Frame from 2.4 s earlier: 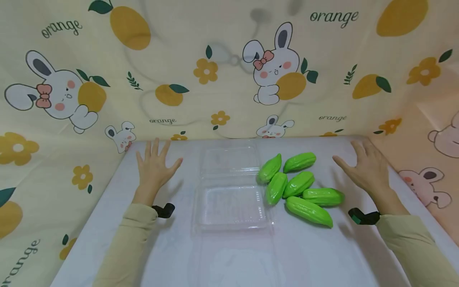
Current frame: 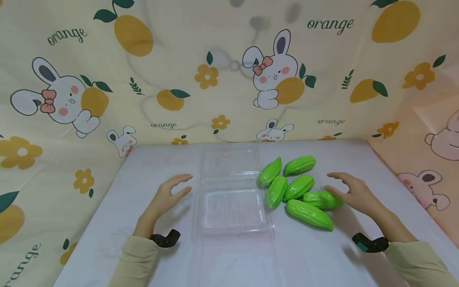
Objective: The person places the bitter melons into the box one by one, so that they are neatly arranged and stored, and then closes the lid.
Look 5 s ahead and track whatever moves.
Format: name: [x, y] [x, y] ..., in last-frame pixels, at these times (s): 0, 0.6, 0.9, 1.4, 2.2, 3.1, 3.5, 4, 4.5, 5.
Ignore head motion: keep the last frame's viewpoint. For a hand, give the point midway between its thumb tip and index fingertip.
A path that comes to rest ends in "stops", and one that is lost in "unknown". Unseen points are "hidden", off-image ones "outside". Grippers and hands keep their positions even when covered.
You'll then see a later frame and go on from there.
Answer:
green bitter melon: [323, 200] [323, 200] [323, 200] [323, 200] [323, 200] [327, 195] [326, 192] [322, 189] [316, 187] [311, 187]
left hand: [196, 182] [198, 192] [201, 195] [202, 194] [204, 192] [205, 194] stops
right hand: [330, 181] [326, 192] [328, 194] [328, 198] [327, 199] [333, 195] [332, 192] [328, 188] [323, 185] [318, 185]

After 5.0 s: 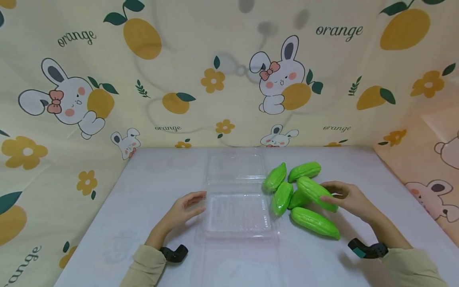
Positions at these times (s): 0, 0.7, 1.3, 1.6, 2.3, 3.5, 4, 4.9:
green bitter melon: [317, 194] [309, 194] [302, 194] [298, 194] [289, 196] [270, 196] [261, 196] [246, 199]
right hand: [324, 192] [317, 191] [311, 191] [306, 191] [298, 192] [279, 193] [271, 192] [253, 197]

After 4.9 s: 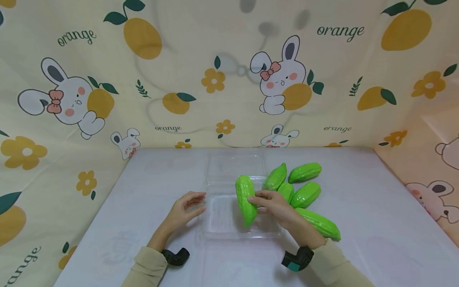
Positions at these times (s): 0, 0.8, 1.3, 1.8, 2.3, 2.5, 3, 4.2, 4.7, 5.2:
green bitter melon: [246, 199] [231, 204] [227, 204] [223, 204] [219, 207] [217, 208] [217, 210] stops
right hand: [254, 197] [238, 200] [234, 202] [230, 203] [225, 206] [223, 207] [222, 210] [224, 212] [228, 212] [233, 214]

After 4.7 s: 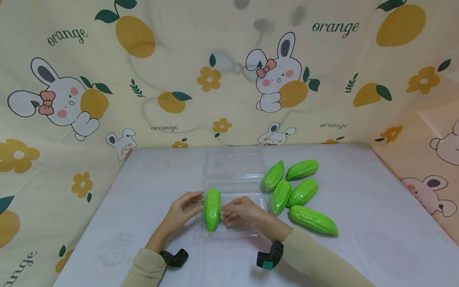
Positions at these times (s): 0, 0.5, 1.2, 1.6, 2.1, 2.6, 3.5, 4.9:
right hand: [226, 211] [231, 213] [244, 213] [257, 209] [279, 204] [304, 201] [323, 208] [315, 216]

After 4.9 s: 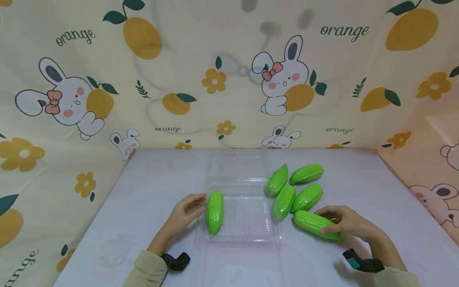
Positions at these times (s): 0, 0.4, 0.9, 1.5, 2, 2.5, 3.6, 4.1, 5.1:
green bitter melon: [318, 225] [316, 222] [313, 215] [308, 208] [296, 204] [287, 202] [267, 196] [256, 199] [241, 204]
right hand: [320, 222] [319, 219] [318, 213] [316, 202] [304, 199] [293, 197] [276, 191] [264, 194] [249, 200]

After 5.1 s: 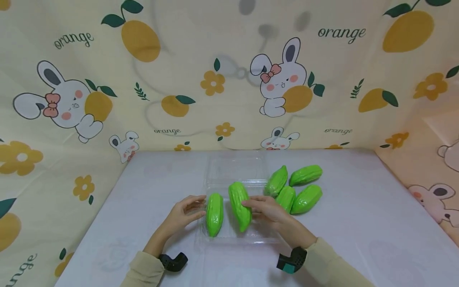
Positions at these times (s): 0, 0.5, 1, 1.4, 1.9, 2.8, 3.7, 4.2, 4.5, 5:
green bitter melon: [240, 206] [235, 209] [234, 210] [232, 212] stops
right hand: [248, 201] [242, 205] [239, 208] [238, 209] [239, 211] [246, 212] [257, 200] [266, 194] [274, 190] [292, 189]

